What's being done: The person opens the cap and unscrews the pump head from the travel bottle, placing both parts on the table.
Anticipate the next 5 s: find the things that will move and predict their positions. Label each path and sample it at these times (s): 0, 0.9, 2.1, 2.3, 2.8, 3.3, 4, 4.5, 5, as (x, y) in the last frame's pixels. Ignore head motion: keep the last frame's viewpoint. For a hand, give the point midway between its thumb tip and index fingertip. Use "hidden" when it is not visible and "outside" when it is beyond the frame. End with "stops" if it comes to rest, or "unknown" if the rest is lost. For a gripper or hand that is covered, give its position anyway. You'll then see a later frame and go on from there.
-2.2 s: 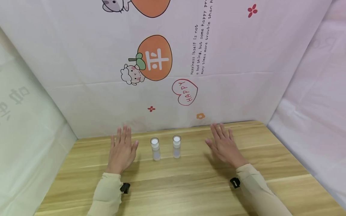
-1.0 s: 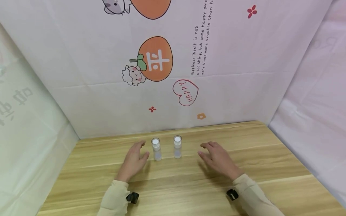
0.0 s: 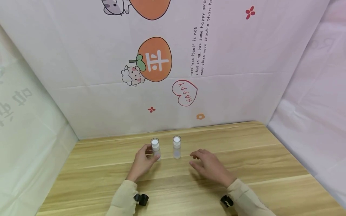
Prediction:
small clear travel bottle: (156, 154) (159, 154) (168, 161) stops
clear plastic cap: (155, 143) (161, 145) (181, 158) (182, 159) (184, 159) (184, 157) stops
white pump head: (156, 145) (160, 147) (179, 159) stops
left hand: (160, 151) (164, 151) (176, 162) stops
right hand: (193, 159) (189, 161) (181, 159) (181, 159) stops

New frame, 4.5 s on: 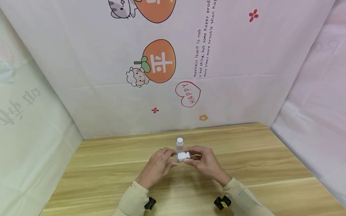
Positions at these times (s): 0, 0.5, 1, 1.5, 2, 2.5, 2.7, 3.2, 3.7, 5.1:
clear plastic cap: (186, 155) (186, 157) (186, 155) (186, 154) (187, 155) (190, 154) (191, 154) (193, 153) (195, 152) (212, 147)
right hand: (187, 157) (186, 158) (186, 155) (187, 155) (187, 155) (187, 155) (187, 155) (189, 155) (193, 153) (211, 147)

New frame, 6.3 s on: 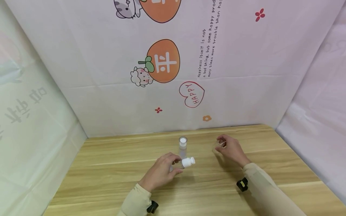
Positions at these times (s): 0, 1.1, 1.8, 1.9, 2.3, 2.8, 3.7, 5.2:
right hand: (220, 144) (218, 144) (218, 145) (218, 145) (218, 145) (218, 143) (207, 152) (193, 162)

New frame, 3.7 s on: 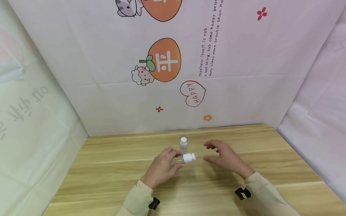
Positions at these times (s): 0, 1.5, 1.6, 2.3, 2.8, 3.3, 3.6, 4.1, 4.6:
right hand: (207, 151) (193, 161) (193, 161) (194, 159) stops

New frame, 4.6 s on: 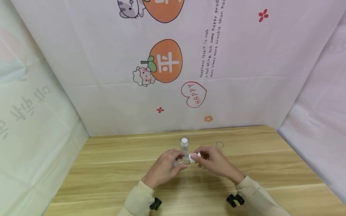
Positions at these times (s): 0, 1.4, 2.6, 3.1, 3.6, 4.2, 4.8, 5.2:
white pump head: (195, 157) (194, 157) (196, 155) (195, 156) (195, 156) (197, 156) (202, 155) (204, 156)
left hand: (189, 161) (189, 161) (190, 162) (189, 161) (189, 161) (189, 162) (185, 162) (182, 160)
right hand: (195, 157) (194, 157) (195, 157) (194, 156) (195, 159) (196, 158) (200, 156) (203, 157)

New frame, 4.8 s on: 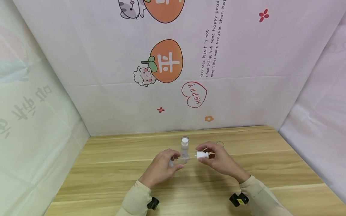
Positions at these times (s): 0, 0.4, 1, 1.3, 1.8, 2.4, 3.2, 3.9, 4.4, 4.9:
small clear travel bottle: (179, 160) (176, 160) (172, 158) (171, 159) (171, 158) (167, 156) (148, 151) (136, 152) (133, 152) (129, 153)
white pump head: (203, 155) (204, 156) (198, 154) (196, 152) (193, 151) stops
left hand: (185, 161) (183, 160) (178, 158) (177, 159) (177, 159) (173, 155) (154, 150) (141, 150) (137, 150) (131, 150)
right hand: (201, 155) (203, 156) (198, 155) (196, 153) (194, 152) (195, 150) (200, 153) (200, 158) stops

